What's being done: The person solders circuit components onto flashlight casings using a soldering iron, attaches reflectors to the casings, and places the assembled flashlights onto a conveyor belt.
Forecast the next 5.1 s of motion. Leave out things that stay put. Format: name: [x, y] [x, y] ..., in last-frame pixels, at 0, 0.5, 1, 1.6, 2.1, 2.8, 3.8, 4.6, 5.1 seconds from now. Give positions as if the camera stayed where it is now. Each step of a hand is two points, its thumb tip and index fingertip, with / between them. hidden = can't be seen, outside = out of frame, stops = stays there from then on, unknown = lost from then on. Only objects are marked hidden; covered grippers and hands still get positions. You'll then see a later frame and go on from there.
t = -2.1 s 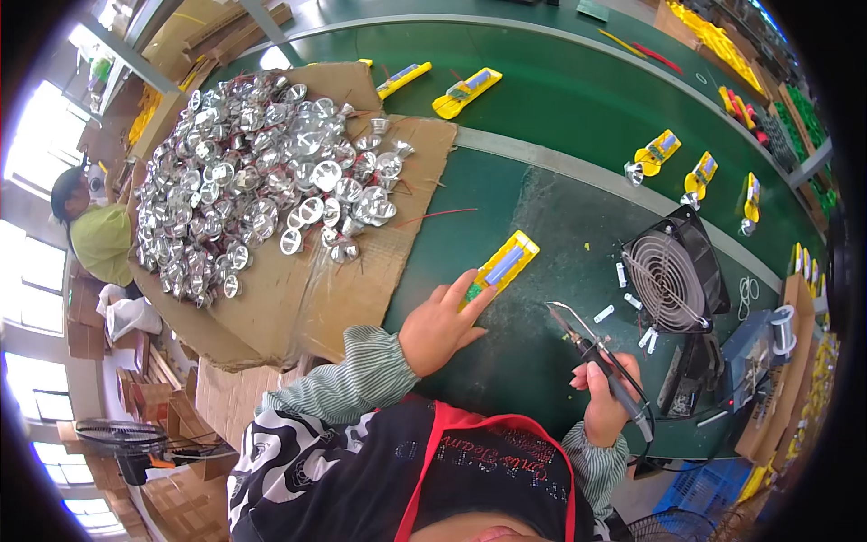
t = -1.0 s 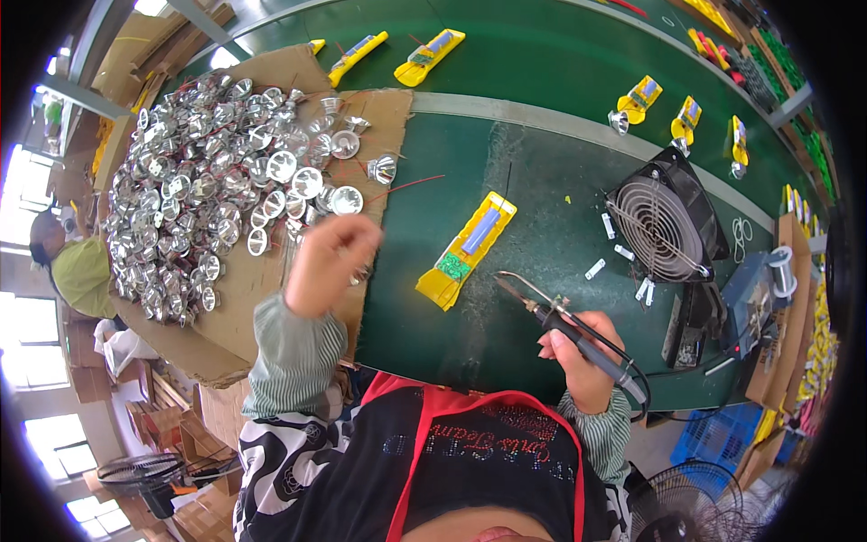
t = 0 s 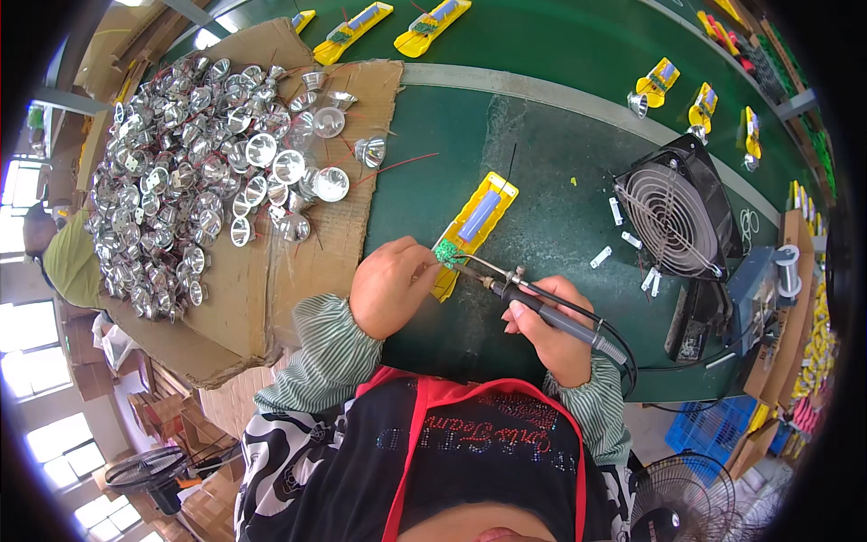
soldering iron: [545, 312] [557, 318] [564, 322] [546, 310] [541, 305] [578, 322] [626, 308] [627, 322] [604, 334]
yellow flashlight casing: [471, 232] [471, 232] [471, 232] [471, 232] [471, 232] [467, 236] [669, 82] stops
yellow flashlight casing: [432, 27] [432, 27] [432, 27] [432, 27] [432, 27] [432, 27] [432, 27] [506, 105] [455, 237]
left hand: [433, 267]/[428, 264] [433, 270]/[428, 267] [424, 287]/[427, 277] [429, 265]/[420, 262] [430, 265]/[422, 264] [438, 287]/[426, 263] [560, 57]/[557, 24] [488, 143]/[490, 94] [309, 232]/[291, 215]
right hand: [516, 306]/[522, 293] [531, 313]/[539, 297] [539, 317]/[546, 301] [516, 304]/[522, 289] [510, 301]/[516, 288] [555, 315]/[562, 300] [609, 298]/[616, 291] [614, 312]/[623, 303] [584, 327]/[591, 316]

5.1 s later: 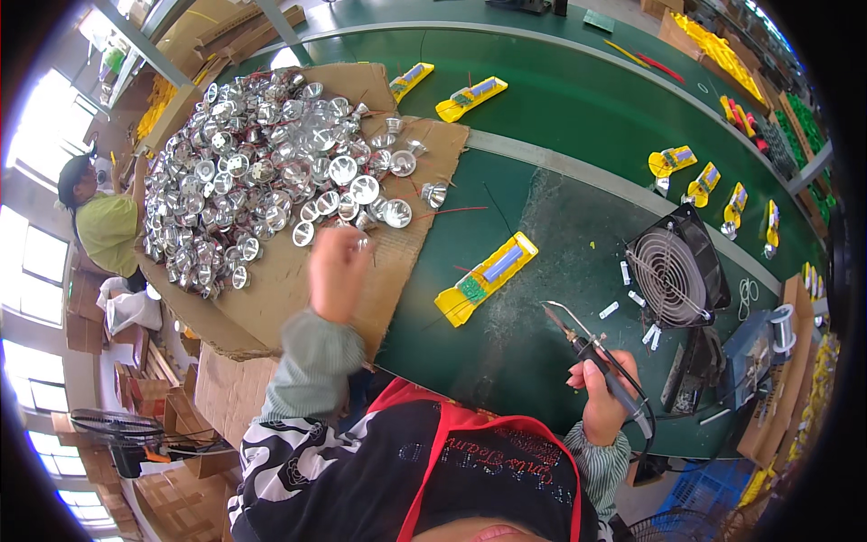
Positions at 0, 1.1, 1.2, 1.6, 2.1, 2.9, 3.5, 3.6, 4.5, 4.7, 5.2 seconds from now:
soldering iron: [606, 371] [547, 345] [545, 344] [541, 340] [557, 345] [546, 346] [553, 345] [560, 349] [620, 355] stops
yellow flashlight casing: [486, 278] [486, 278] [486, 278] [486, 278] [486, 278] [486, 278] [486, 278] [486, 278] [609, 163] [652, 139] [671, 155]
yellow flashlight casing: [470, 98] [470, 98] [470, 98] [470, 98] [470, 98] [470, 98] [470, 98] [470, 98] [470, 98] [470, 98] [530, 101]
silver reflector: [359, 245] hidden hidden hidden hidden hidden hidden hidden hidden hidden [647, 158]
left hand: [368, 248]/[356, 230] [451, 296]/[446, 294] [451, 297]/[445, 295] [451, 298]/[445, 297] [451, 299]/[445, 296] [453, 306]/[452, 303] [453, 305]/[452, 302] [453, 305]/[452, 302] [601, 191]/[586, 173] [647, 163]/[638, 154] [516, 121]/[508, 87]
right hand: [589, 362]/[596, 355] [524, 340]/[530, 329] [523, 337]/[529, 328] [517, 335]/[524, 326] [531, 339]/[540, 326] [522, 341]/[528, 331] [530, 342]/[538, 330] [536, 343]/[544, 333] [603, 341]/[610, 336] stops

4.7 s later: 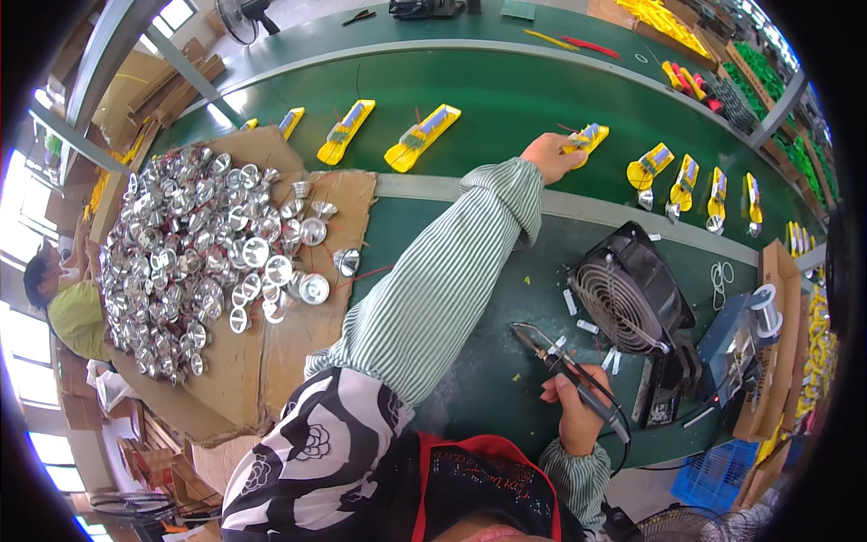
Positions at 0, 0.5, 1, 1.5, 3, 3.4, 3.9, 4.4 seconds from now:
soldering iron: [576, 382] [573, 385] [565, 400] [547, 415] [484, 399] [488, 400] [504, 406] [495, 402]
yellow flashlight casing: [583, 142] [604, 168] stops
yellow flashlight casing: [421, 137] [434, 129] [429, 302] [419, 337] stops
silver reflector: [347, 262] [347, 262] [347, 262] [347, 262] hidden hidden [367, 401] hidden
left hand: [584, 164]/[575, 154] [431, 148]/[419, 111] [420, 337]/[417, 295] [310, 312]/[325, 287] [389, 371]/[383, 367] [388, 371]/[384, 368] [381, 374]/[379, 368] [385, 362]/[381, 357]
right hand: [560, 376]/[569, 369] [555, 378]/[564, 370] [549, 395]/[556, 386] [530, 407]/[538, 396] [460, 399]/[464, 388] [462, 397]/[468, 385] [478, 404]/[486, 390] [466, 399]/[472, 385]

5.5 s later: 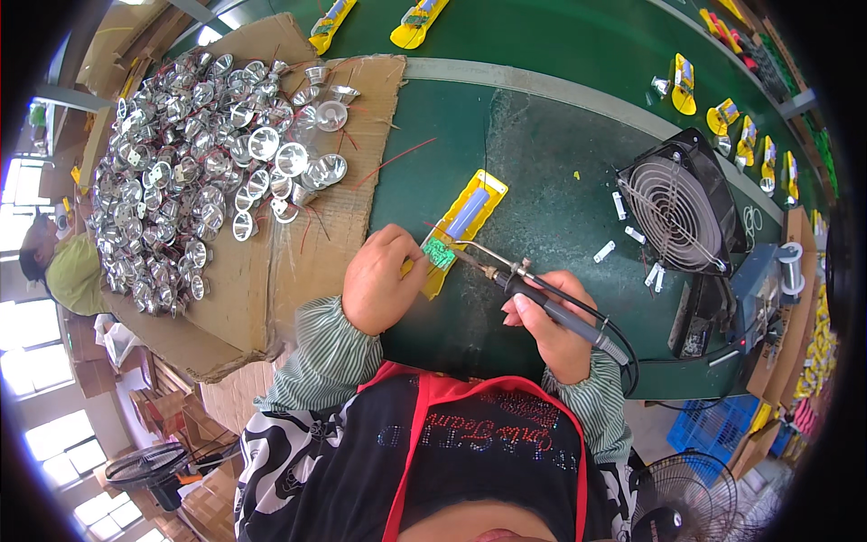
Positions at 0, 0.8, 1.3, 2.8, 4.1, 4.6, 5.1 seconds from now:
soldering iron: [547, 305] [615, 306] [619, 299] [601, 334] [541, 312] [549, 312] [562, 324]
yellow flashlight casing: [458, 232] [561, 105] [672, 70] stops
silver reflector: [344, 93] [344, 93] hidden [346, 89] hidden hidden [408, 297]
left hand: [421, 262]/[414, 261] [543, 143]/[530, 113] [532, 27]/[533, 7] [352, 112]/[352, 102] [424, 276]/[417, 275] [423, 276]/[418, 274] [410, 273]/[401, 253]
right hand: [518, 302]/[526, 284] [594, 294]/[600, 284] [599, 283]/[605, 276] [577, 321]/[585, 309] [512, 308]/[517, 294] [520, 307]/[526, 291] [533, 317]/[539, 303]

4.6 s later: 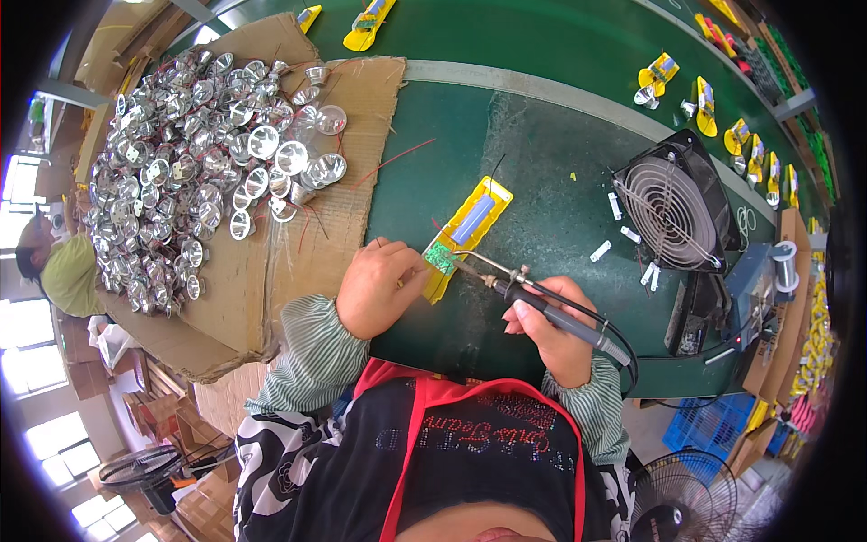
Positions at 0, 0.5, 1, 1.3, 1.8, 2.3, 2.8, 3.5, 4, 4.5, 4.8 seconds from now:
soldering iron: [547, 310] [560, 322] [551, 317] [539, 309] [529, 303] [566, 318] [601, 311] [619, 295] [621, 303] [610, 322] [602, 330]
yellow flashlight casing: [463, 237] [463, 237] [463, 237] [463, 237] [463, 237] [463, 237] [510, 175] [659, 79] stops
yellow flashlight casing: [370, 22] [370, 22] [370, 22] [370, 22] [370, 22] [370, 22] [370, 22] [370, 22] [445, 27] [470, 214] [459, 228]
silver reflector: hidden [407, 297] [401, 295] hidden hidden hidden hidden [640, 98] stops
left hand: [422, 276]/[417, 274] [409, 272]/[400, 252] [413, 266]/[410, 259] [419, 265]/[414, 262] [421, 268]/[415, 265] [417, 269]/[412, 266] [473, 225]/[460, 191] [479, 27]/outside [432, 57]/[437, 18] [447, 268]/[466, 225] [335, 244]/[350, 213]
right hand: [518, 305]/[525, 290] [531, 315]/[537, 302] [523, 312]/[531, 296] [510, 306]/[516, 290] [502, 302]/[508, 289] [534, 311]/[538, 298] [577, 303]/[582, 292] [599, 282]/[607, 275] [602, 291]/[608, 281] [596, 310]/[602, 300] [584, 319]/[591, 307]

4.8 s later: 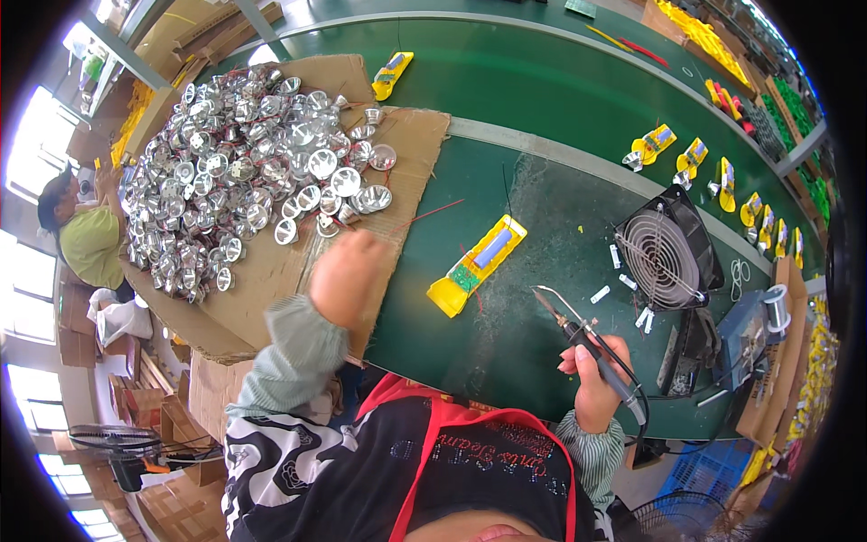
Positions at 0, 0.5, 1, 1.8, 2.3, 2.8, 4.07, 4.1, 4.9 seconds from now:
soldering iron: [597, 359] [587, 359] [563, 348] [533, 329] [548, 336] [561, 346] [565, 341] [569, 342] [608, 337]
yellow flashlight casing: [477, 264] [477, 264] [477, 264] [477, 264] [477, 264] [477, 264] [477, 264] [477, 264] [619, 153]
silver reflector: [348, 213] [348, 216] [401, 309] hidden hidden hidden hidden hidden hidden
left hand: [370, 263]/[389, 239] [357, 248]/[359, 244] [422, 284]/[419, 280] [444, 286]/[441, 285] [444, 287]/[439, 285] [449, 300]/[447, 286] [445, 297]/[442, 293] [446, 297]/[441, 293] [606, 175]/[601, 156]
right hand: [582, 348]/[589, 339] [568, 347]/[576, 338] [538, 340]/[547, 329] [507, 326]/[515, 316] [525, 331]/[533, 319] [538, 339]/[546, 325] [538, 333]/[545, 322] [542, 334]/[549, 323] [590, 324]/[596, 319]

